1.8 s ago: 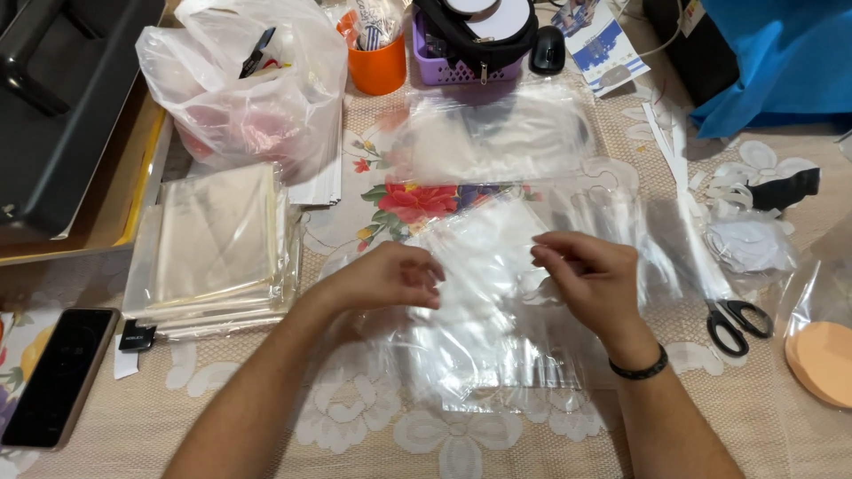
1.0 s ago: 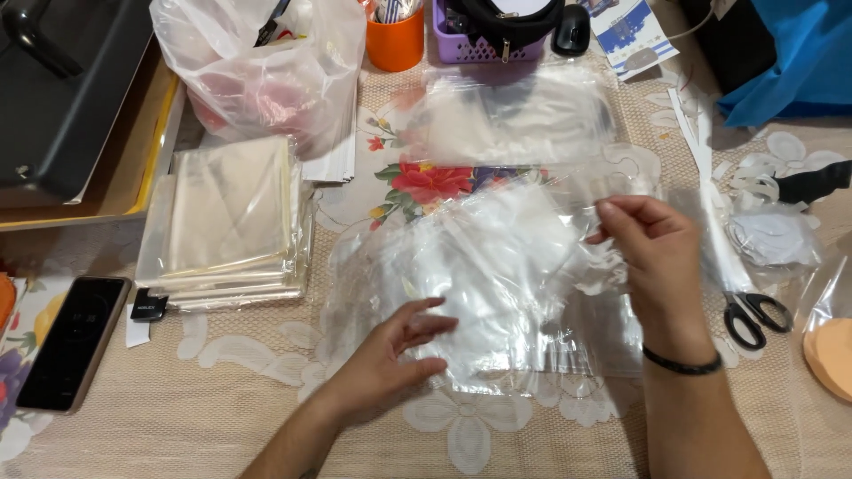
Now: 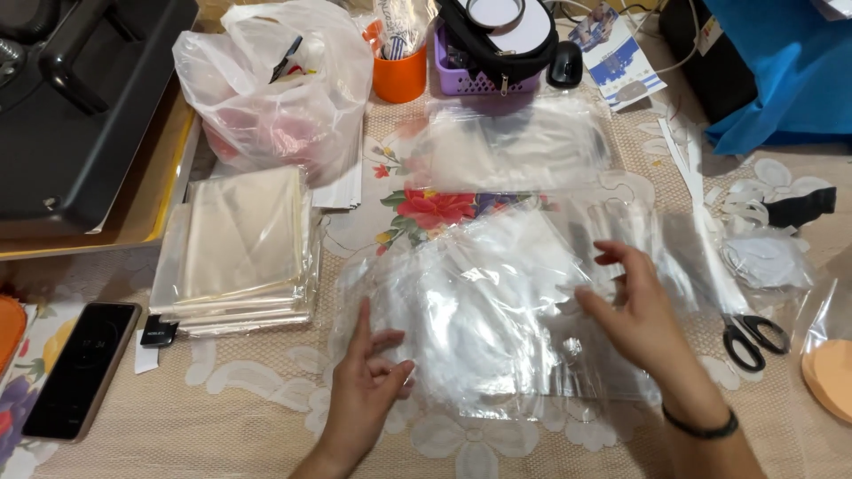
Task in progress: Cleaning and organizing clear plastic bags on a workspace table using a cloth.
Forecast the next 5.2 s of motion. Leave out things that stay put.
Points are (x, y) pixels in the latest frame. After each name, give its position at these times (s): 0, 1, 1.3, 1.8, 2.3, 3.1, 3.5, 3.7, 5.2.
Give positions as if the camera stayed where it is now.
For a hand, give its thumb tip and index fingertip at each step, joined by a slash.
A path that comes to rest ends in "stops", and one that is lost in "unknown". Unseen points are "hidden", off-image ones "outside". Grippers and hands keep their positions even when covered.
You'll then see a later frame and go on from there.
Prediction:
small white cloth: (606, 293) (614, 364) (574, 343) (511, 310) (451, 278) outside outside (415, 443) (625, 184)
clear plastic bag: (486, 309) (471, 311) (471, 311) (471, 311) (471, 311) (497, 320) (492, 321) (485, 322) (531, 139)
left hand: (410, 364)/(369, 301) (417, 373)/(404, 327) (417, 377)/(406, 328) (410, 373)/(396, 325) (392, 336)/(385, 309) (476, 302)/(492, 273) (478, 274)/(493, 271) (485, 271)/(481, 280) (467, 134)/(474, 141)
right hand: (576, 291)/(593, 245) (602, 371)/(603, 350) (451, 373)/(414, 330) (561, 276)/(553, 223) (477, 328)/(446, 300) outside outside outside/(419, 472) (624, 146)/(613, 151)

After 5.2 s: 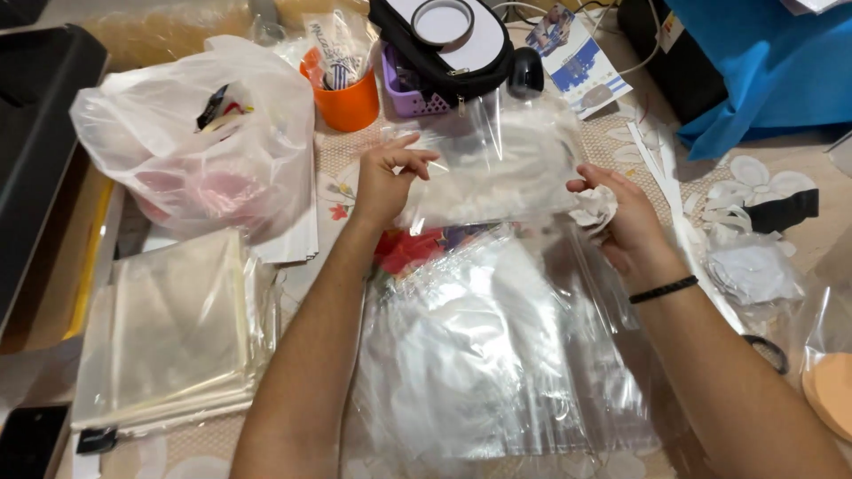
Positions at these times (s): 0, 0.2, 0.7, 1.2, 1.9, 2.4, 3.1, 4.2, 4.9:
small white cloth: (594, 208) (603, 205) (459, 146) hidden hidden hidden hidden hidden (487, 369)
clear plastic bag: (490, 166) (498, 177) (470, 177) stops
left hand: (421, 168)/(428, 178) (420, 174)/(428, 185) (429, 195)/(433, 169) (427, 211)/(416, 177) (426, 215)/(411, 175) (418, 221)/(378, 154) (421, 212)/(377, 144) (428, 221)/(382, 154) (403, 134)/(352, 89)
right hand: (588, 169)/(578, 172) (625, 153)/(593, 174) (477, 171)/(468, 148) (556, 198)/(546, 153) (548, 172)/(535, 133) (436, 174)/(417, 145) (424, 184)/(405, 153) (469, 217)/(454, 184) (507, 380)/(513, 351)

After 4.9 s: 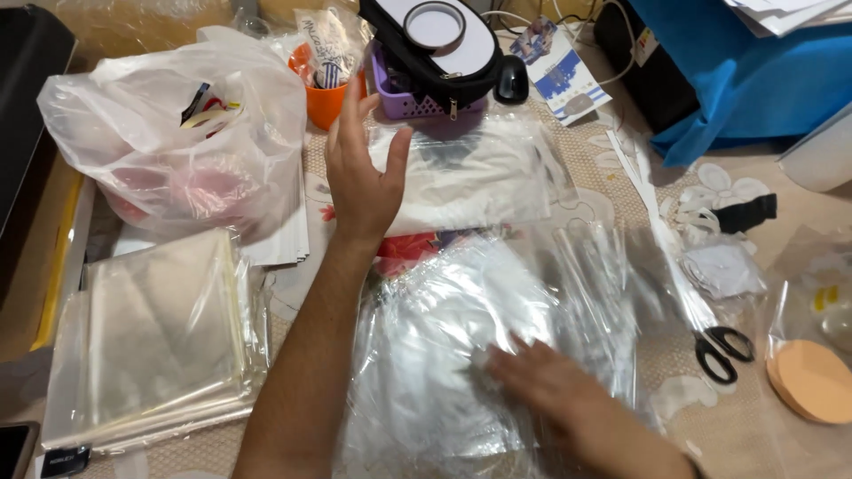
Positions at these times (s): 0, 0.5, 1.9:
small white cloth: (483, 362) (479, 370) (572, 259)
left hand: (407, 127)/(354, 81) outside/(437, 415) (422, 451)/(416, 391)
right hand: (504, 372)/(507, 343) (511, 438)/(482, 375) (594, 275)/(575, 249)

